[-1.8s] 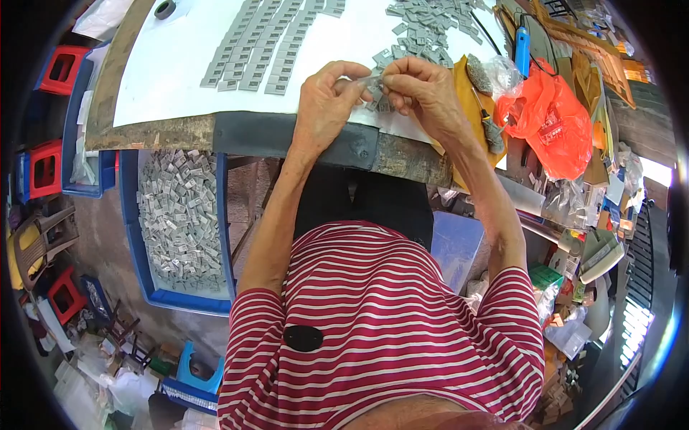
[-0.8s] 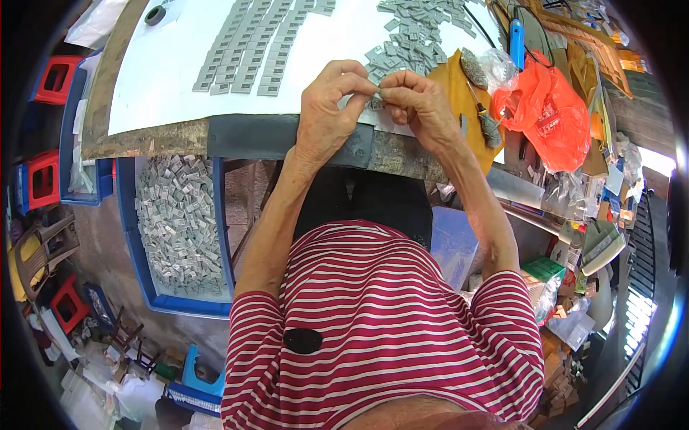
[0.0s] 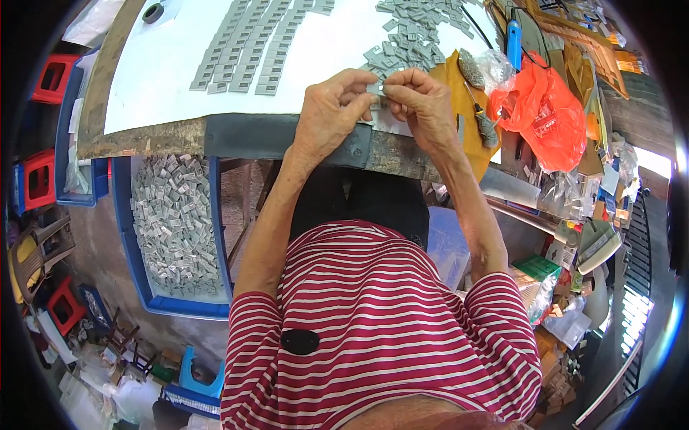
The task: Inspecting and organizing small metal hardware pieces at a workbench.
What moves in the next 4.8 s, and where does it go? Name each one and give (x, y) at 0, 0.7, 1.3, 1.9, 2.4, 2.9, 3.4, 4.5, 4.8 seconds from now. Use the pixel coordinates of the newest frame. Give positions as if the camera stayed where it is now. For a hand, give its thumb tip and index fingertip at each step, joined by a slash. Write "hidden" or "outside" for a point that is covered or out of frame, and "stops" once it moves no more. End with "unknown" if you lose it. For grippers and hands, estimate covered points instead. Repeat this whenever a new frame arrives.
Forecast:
small grey rectangular plate: (375, 88) (374, 90) (374, 90) (372, 87) (367, 84) (330, 24) (325, 19) (319, 15) (317, 16)
left hand: (373, 99)/(376, 83) (374, 98)/(375, 84) (372, 95)/(373, 84) (371, 92)/(372, 82) (365, 88)/(363, 69) (358, 80)/(350, 59) (359, 84)/(357, 66) (359, 85)/(363, 70) (356, 84)/(358, 71)
right hand: (389, 88)/(389, 85) (384, 90)/(384, 85) (390, 89)/(383, 88) (389, 87)/(385, 85) (381, 85)/(382, 73) (340, 29)/(343, 23) (337, 26)/(338, 18) (330, 17)/(337, 9) (370, 14)/(372, 12)

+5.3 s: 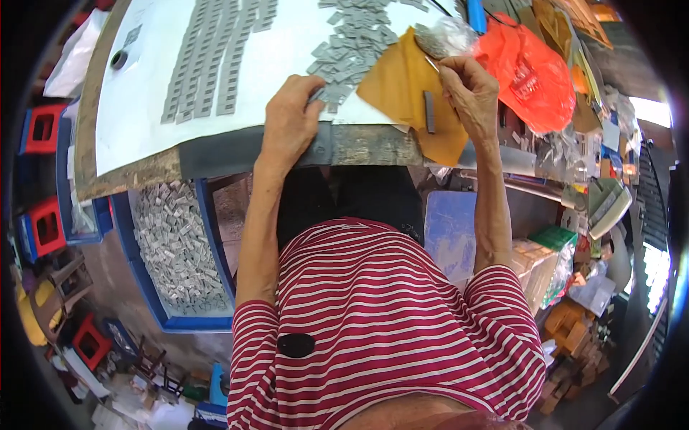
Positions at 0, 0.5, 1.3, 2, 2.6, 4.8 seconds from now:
small grey rectangular plate: (317, 94) (316, 88) (318, 89) (309, 82) stops
tiny metal clip: hidden hidden hidden (393, 75) (327, 84) (317, 85)
left hand: (320, 102)/(323, 83) (313, 96)/(314, 81) (317, 97)/(316, 82) (310, 87)/(312, 73) (296, 76)/(301, 73) (305, 84)/(310, 76)
right hand: (442, 70)/(440, 67) (437, 95)/(437, 89) (434, 93)/(433, 87) (401, 69)/(397, 73) (332, 84)/(329, 82) (324, 91)/(321, 86)

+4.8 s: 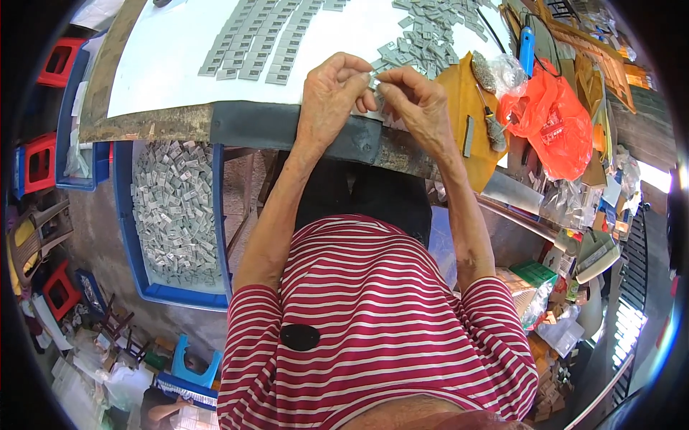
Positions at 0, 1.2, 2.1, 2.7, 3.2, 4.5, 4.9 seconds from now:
small grey rectangular plate: (372, 81) (339, 22) (335, 19) (330, 14) stops
left hand: (368, 78)/(373, 71) (352, 70)/(347, 52) (357, 76)/(356, 56) (359, 77)/(362, 62) (362, 79)/(367, 66) (413, 120)/(420, 80) (407, 121)/(408, 114)
right hand: (383, 90)/(380, 85) (350, 28)/(353, 21) (349, 25)/(353, 16) (342, 19)/(345, 11) (341, 18)/(344, 7) outside (468, 34)/(462, 26)

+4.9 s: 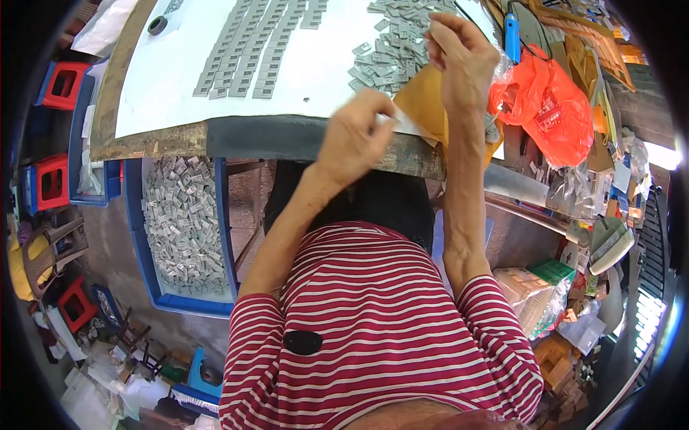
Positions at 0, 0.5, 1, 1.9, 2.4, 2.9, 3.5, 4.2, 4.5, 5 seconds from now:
small grey rectangular plate: hidden (349, 87) (346, 88) (342, 76) (344, 76) (345, 76) (347, 73) (342, 77) (344, 81) (348, 83)
tiny metal clip: hidden hidden hidden hidden hidden (425, 85) (352, 78) (360, 81) (360, 82) (355, 86)
left hand: (388, 121)/(388, 114) (356, 91)/(349, 79) (346, 94)/(344, 86) (336, 84)/(337, 71) (337, 84)/(343, 65) (333, 82)/(346, 61) (344, 83)/(347, 60) (339, 77)/(334, 65) (338, 77)/(334, 71) (340, 79)/(338, 74)
right hand: (435, 26)/(431, 19) (482, 121)/(481, 111) (469, 113)/(470, 108) (461, 113)/(462, 109) (464, 112)/(468, 107) (434, 83)/(433, 90) (361, 78)/(357, 83) (366, 78)/(364, 81) (364, 79)/(362, 81) (361, 85)/(358, 80)

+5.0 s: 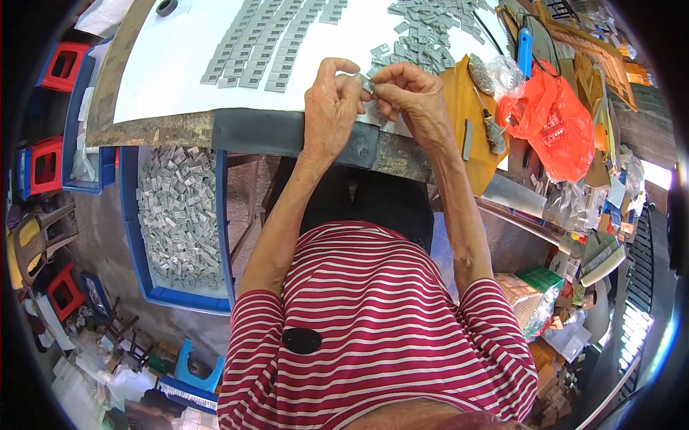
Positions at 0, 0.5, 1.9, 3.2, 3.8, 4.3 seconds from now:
small grey rectangular plate: (366, 83) (367, 85) (353, 48) (330, 37) (328, 28) (327, 28)
left hand: (359, 78)/(356, 73) (360, 80)/(361, 75) (339, 69)/(334, 58) (349, 80)/(347, 66) (351, 82)/(352, 70) (353, 84)/(354, 71)
right hand: (379, 86)/(376, 81) (376, 88)/(375, 82) (362, 57)/(365, 49) (344, 41)/(349, 32) (338, 34)/(345, 27) (337, 33)/(346, 26)

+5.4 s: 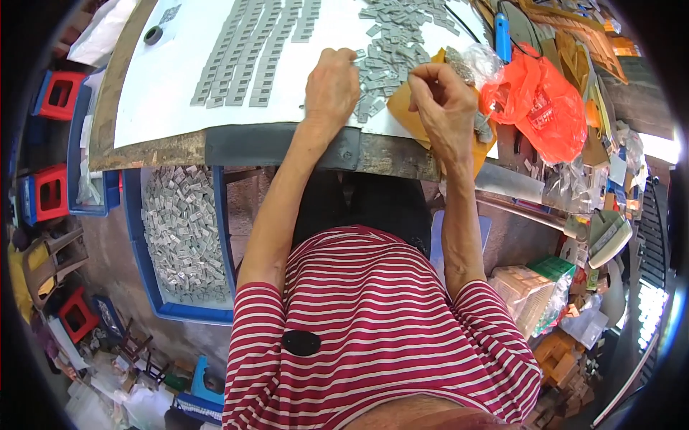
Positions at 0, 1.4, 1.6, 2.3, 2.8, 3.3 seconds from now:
small grey rectangular plate: hidden (342, 79) (341, 82) (348, 82) (347, 77) (356, 80)
tiny metal clip: hidden hidden hidden (429, 96) (381, 84) (365, 76)
left hand: (353, 67)/(352, 60) (346, 86)/(341, 68) (344, 85)/(340, 72) (344, 80)/(343, 69) (335, 74)/(341, 74) (344, 78)/(349, 77)
right hand: (414, 79)/(415, 77) (455, 116)/(456, 111) (456, 115)/(457, 110) (437, 96)/(438, 103) (386, 80)/(383, 81) (371, 75)/(370, 73)

